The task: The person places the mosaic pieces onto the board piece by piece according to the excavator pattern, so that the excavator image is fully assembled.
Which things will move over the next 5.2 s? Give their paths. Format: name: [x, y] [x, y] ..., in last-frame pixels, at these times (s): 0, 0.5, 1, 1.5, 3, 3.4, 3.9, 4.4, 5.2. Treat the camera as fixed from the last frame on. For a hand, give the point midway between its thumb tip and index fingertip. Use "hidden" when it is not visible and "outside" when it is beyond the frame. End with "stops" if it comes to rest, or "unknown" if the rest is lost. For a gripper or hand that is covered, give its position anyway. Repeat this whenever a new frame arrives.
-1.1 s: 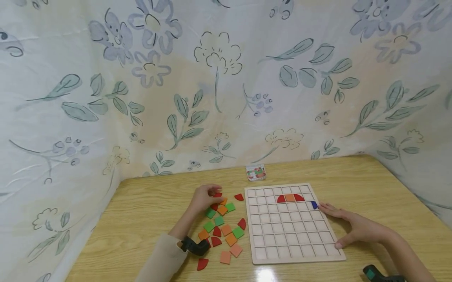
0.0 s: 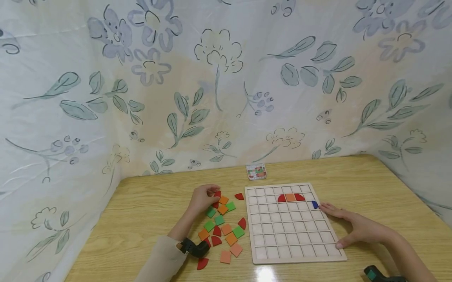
red quarter-circle tile: [218, 193] [219, 191] [228, 193] [247, 203] [255, 208] stops
left hand: [221, 194] [222, 191] [233, 194] [252, 204] [262, 208] [263, 209] [252, 209] [218, 202] [206, 203]

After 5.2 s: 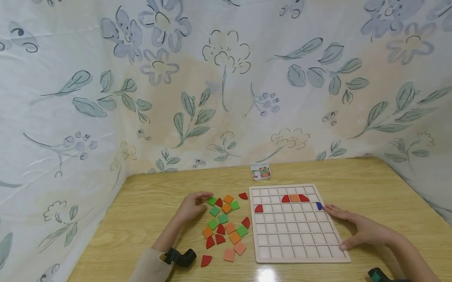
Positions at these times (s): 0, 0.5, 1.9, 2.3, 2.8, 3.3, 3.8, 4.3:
green square tile: [212, 201] [212, 203] [224, 204] [240, 204] [254, 205] [257, 208] [258, 215] [260, 216]
left hand: [211, 202] [214, 203] [226, 204] [243, 206] [256, 207] [259, 211] [260, 216] [262, 218]

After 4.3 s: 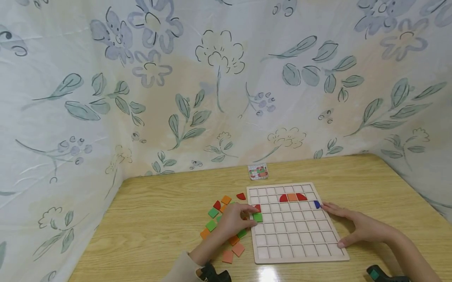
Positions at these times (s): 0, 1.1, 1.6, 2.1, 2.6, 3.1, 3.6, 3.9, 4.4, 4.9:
salmon square tile: [227, 256] [227, 256] [227, 256] [227, 256] [228, 258] [227, 259] [225, 255] [225, 249] [239, 240] [255, 234]
left hand: [260, 219] [249, 217] [222, 226] [233, 261] [235, 263] [234, 262] [232, 258] [232, 250] [245, 242] [261, 236]

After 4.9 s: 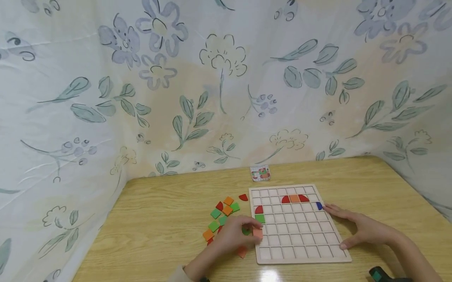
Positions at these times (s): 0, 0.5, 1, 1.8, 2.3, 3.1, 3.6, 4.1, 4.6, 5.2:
red quarter-circle tile: [210, 244] [210, 244] [210, 244] [210, 244] [210, 244] [213, 247] [213, 245] [212, 234] [224, 235] [257, 237]
left hand: [264, 236] [267, 231] [266, 229] [253, 224] [222, 233] [217, 250] [220, 245] [218, 233] [233, 237] [266, 239]

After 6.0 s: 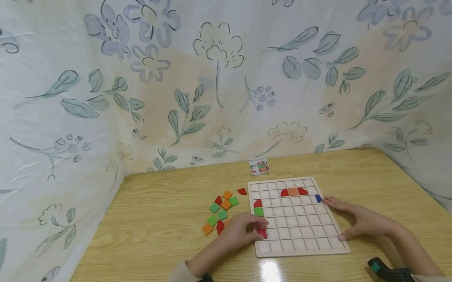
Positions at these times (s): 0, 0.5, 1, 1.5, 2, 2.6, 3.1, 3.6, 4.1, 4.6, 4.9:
red quarter-circle tile: [206, 258] [206, 258] [206, 258] [206, 258] [206, 258] [211, 254] [216, 247] [239, 239] [261, 229] [269, 231] [272, 231]
left hand: [269, 233] [270, 234] [266, 235] [238, 226] [221, 243] [215, 257] [221, 249] [244, 240] [267, 232] [275, 234] [278, 234]

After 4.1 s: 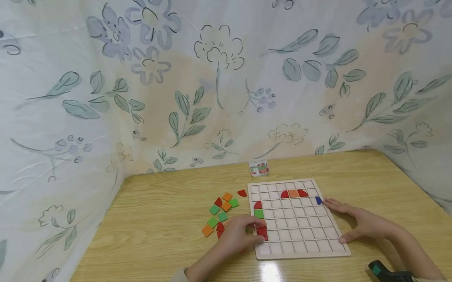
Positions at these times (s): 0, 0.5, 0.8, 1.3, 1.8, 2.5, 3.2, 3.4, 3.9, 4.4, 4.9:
red quarter-circle tile: [261, 231] [270, 233] [273, 233] stops
left hand: [267, 234] [276, 236] [279, 236] [278, 235] [278, 237] [262, 220] [223, 190] [222, 192] [229, 196] [231, 195] [219, 205]

